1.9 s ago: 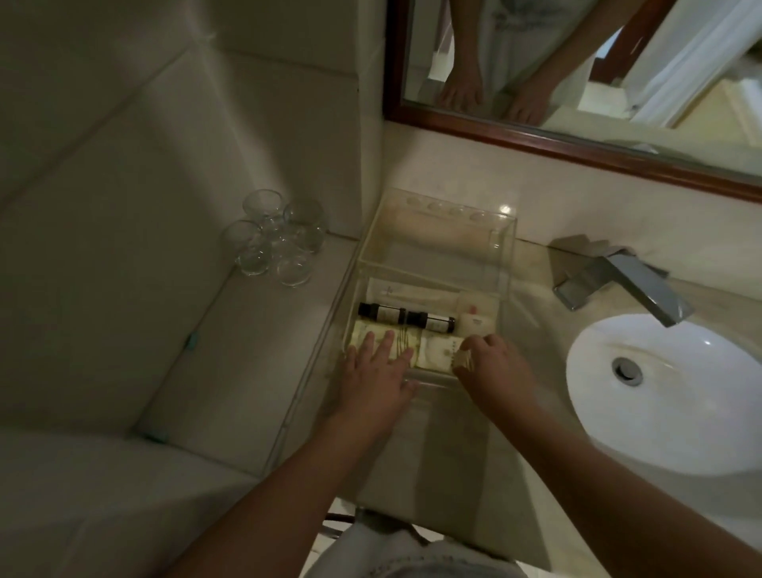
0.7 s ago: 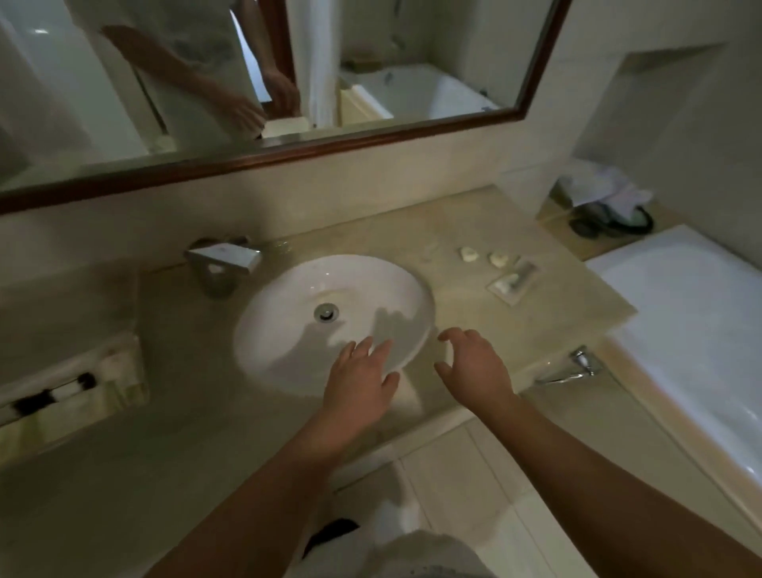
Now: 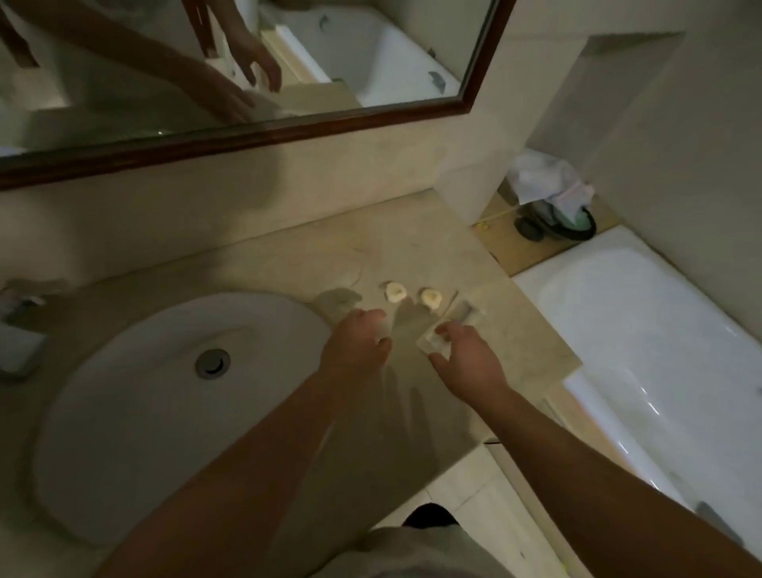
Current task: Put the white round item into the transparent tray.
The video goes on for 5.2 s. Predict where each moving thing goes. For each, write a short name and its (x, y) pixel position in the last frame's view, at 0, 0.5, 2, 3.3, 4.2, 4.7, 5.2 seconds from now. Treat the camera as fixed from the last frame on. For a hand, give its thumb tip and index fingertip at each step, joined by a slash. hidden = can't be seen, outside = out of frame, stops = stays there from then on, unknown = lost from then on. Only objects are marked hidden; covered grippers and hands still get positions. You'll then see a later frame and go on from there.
white round soap: (395, 291) (398, 292) outside outside outside outside outside
white round soap: (431, 298) (433, 296) outside outside outside outside outside
left hand: (387, 339)/(380, 313) (402, 300)/(397, 275) outside outside outside outside outside
right hand: (428, 352)/(438, 330) (438, 300)/(430, 281) outside outside outside outside outside

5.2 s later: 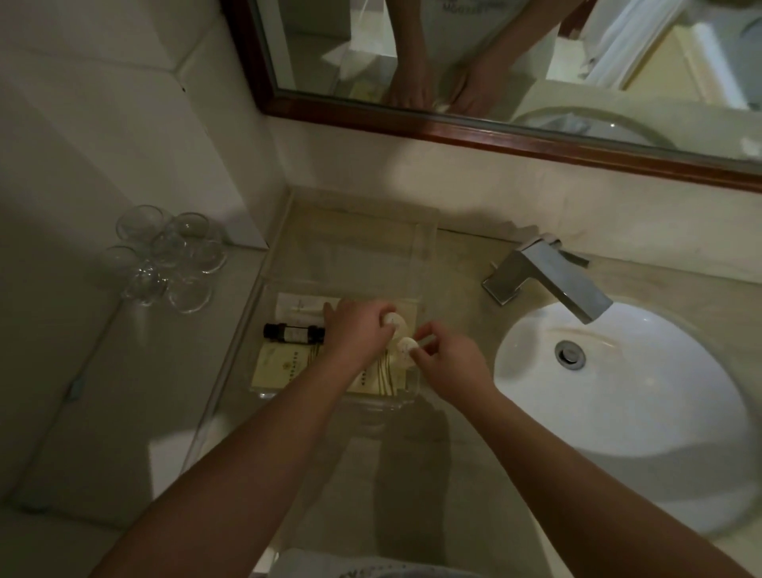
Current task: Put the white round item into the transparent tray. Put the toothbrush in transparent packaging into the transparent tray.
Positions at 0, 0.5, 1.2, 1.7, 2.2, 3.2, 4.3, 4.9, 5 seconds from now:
white round soap: (394, 322) (393, 328) (393, 332) (403, 344) (401, 351) stops
white round soap: (407, 347) (402, 351) (398, 377) stops
left hand: (394, 320)/(397, 307) (392, 323)/(392, 310) (393, 325)/(393, 315) (406, 333)/(398, 326) (401, 329)/(392, 338) (355, 411)/(358, 384) outside outside outside
right hand: (407, 344)/(413, 339) (396, 352)/(398, 338) (387, 380)/(397, 360) (404, 376)/(414, 358) (415, 385)/(421, 374) (409, 367)/(403, 337) outside outside outside

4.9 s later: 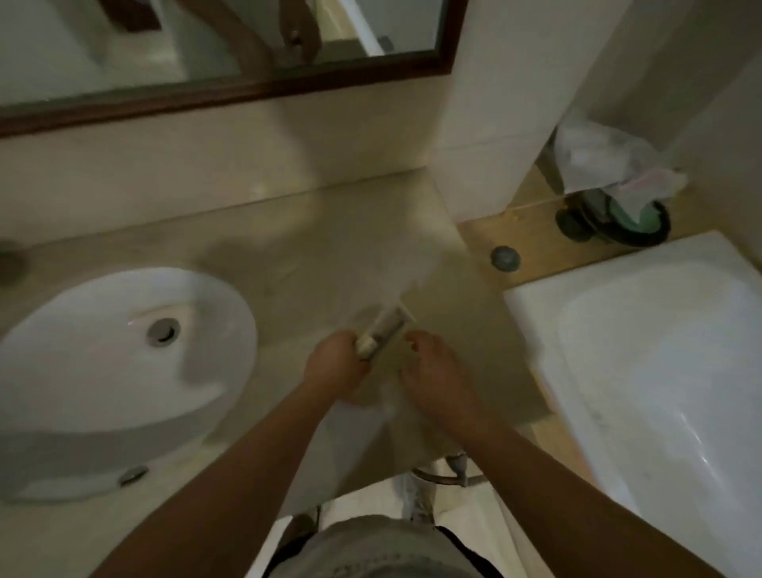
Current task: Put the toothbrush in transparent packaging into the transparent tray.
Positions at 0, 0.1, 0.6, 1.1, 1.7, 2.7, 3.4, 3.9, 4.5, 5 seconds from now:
toothbrush in transparent packaging: (383, 331) (372, 332) outside outside outside outside outside stops
left hand: (367, 363)/(358, 355) (357, 369)/(345, 362) (45, 543)/(33, 531) outside outside outside outside outside outside outside
right hand: (403, 368)/(407, 335) (389, 362)/(394, 330) (5, 530)/(42, 514) outside outside outside outside outside outside outside

